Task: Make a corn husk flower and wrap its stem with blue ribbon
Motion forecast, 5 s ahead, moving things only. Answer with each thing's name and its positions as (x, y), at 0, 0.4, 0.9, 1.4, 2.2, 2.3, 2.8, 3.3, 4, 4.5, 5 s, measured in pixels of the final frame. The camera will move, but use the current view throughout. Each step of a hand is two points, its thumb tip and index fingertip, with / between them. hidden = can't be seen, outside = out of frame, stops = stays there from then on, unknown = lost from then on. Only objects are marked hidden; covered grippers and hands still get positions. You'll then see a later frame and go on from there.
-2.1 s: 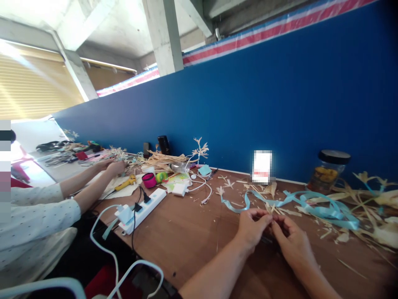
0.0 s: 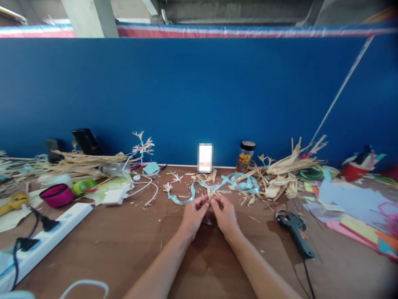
small corn husk flower: (210, 194) (211, 193) (210, 194) (200, 191) (199, 192) (199, 192) (198, 192) (199, 191) (200, 192) (200, 191) (208, 192)
left hand: (211, 203)/(211, 196) (212, 203)/(211, 197) (212, 203)/(212, 202) (204, 200)/(201, 197) (203, 199)/(202, 196) (203, 199)/(202, 196) (202, 200)/(201, 197) (204, 200)/(202, 197) (203, 199)/(203, 198) (203, 200)/(204, 198) (208, 201)/(207, 195)
right hand: (213, 200)/(211, 202) (213, 199)/(211, 202) (214, 199)/(211, 202) (200, 218)/(196, 216) (247, 189)/(245, 193) (258, 189)/(256, 192) (348, 191)/(350, 197) unknown

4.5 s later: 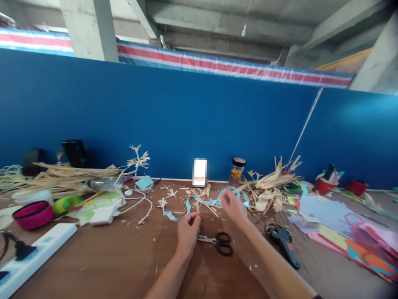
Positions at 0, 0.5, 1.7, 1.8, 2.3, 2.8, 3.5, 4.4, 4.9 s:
small corn husk flower: (197, 207) (205, 207) stops
right hand: (223, 197)/(222, 199) (209, 213)/(207, 209) (208, 215)/(207, 215) (208, 215)/(207, 216) (208, 216)/(207, 216) (208, 216)/(206, 214) (208, 217)/(206, 219) stops

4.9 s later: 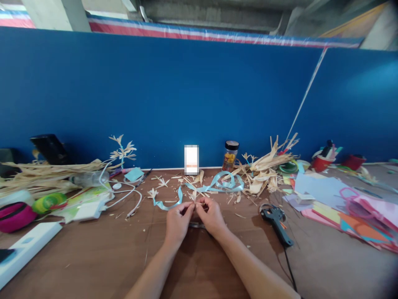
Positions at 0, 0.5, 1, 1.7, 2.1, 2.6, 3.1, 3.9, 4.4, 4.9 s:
left hand: (194, 204)/(196, 203) (194, 206)/(196, 205) (193, 207)/(194, 208) (196, 209)/(198, 206) (195, 206)/(197, 207) (195, 207)/(196, 209) (194, 208)/(198, 206) (196, 206)/(204, 211) (201, 210)/(205, 201) (196, 204)/(199, 202)
right hand: (197, 204)/(197, 207) (197, 206)/(195, 208) (197, 207)/(194, 208) (199, 206)/(197, 208) (198, 205)/(198, 208) (198, 206)/(195, 208) (198, 208)/(191, 204) (203, 203)/(201, 204) (202, 203)/(201, 204) (197, 207)/(204, 202)

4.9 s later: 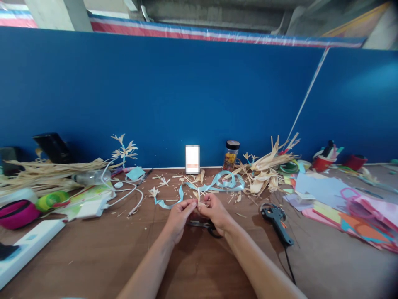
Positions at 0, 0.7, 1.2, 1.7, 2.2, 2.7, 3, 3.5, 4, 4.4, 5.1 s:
left hand: (197, 203)/(200, 200) (200, 206)/(201, 210) (201, 208)/(200, 215) (198, 206)/(198, 211) (196, 203)/(196, 204) (196, 204)/(196, 204) (196, 203)/(197, 204) stops
right hand: (198, 206)/(205, 201) (198, 209)/(206, 201) (199, 213)/(205, 203) (198, 208)/(200, 208) stops

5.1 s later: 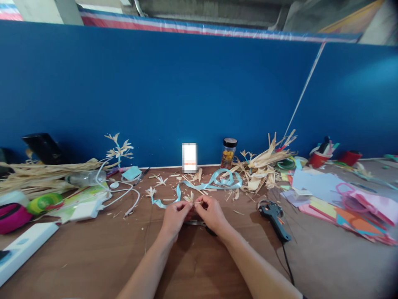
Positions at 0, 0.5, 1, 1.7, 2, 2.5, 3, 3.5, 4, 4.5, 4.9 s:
small corn husk flower: (190, 199) (192, 199) (194, 197) (192, 197) (190, 197) (190, 198) (193, 195) (199, 192) (202, 192) (196, 197) (195, 197)
left hand: (193, 203)/(194, 206) (194, 203)/(195, 205) (195, 203)/(196, 204) (193, 204)/(195, 204) (193, 205)/(194, 205) (191, 206)/(193, 206) (195, 208)/(199, 202) (199, 213)/(204, 197) (197, 206)/(202, 197) (194, 203)/(196, 202) (194, 204)/(196, 205)
right hand: (197, 204)/(196, 206) (197, 204)/(197, 206) (197, 203)/(197, 205) (196, 203)/(195, 205) (196, 203)/(194, 206) (195, 205)/(192, 208) (197, 202)/(193, 204) (202, 198)/(199, 200) (203, 197)/(200, 200) (198, 200)/(197, 204) (198, 202)/(196, 206)

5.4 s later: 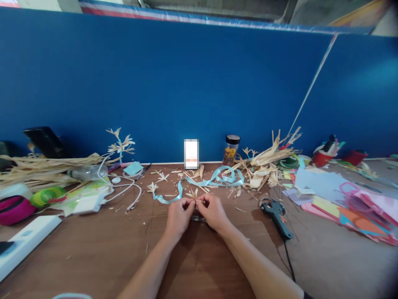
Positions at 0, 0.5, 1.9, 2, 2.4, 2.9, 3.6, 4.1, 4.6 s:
right hand: (198, 202)/(196, 203) (197, 203)/(194, 204) (195, 201)/(197, 198) (195, 201)/(196, 201) (196, 202)/(196, 204) (198, 199)/(197, 200) (200, 198)/(199, 200) (201, 198)/(198, 195) (198, 201)/(197, 200)

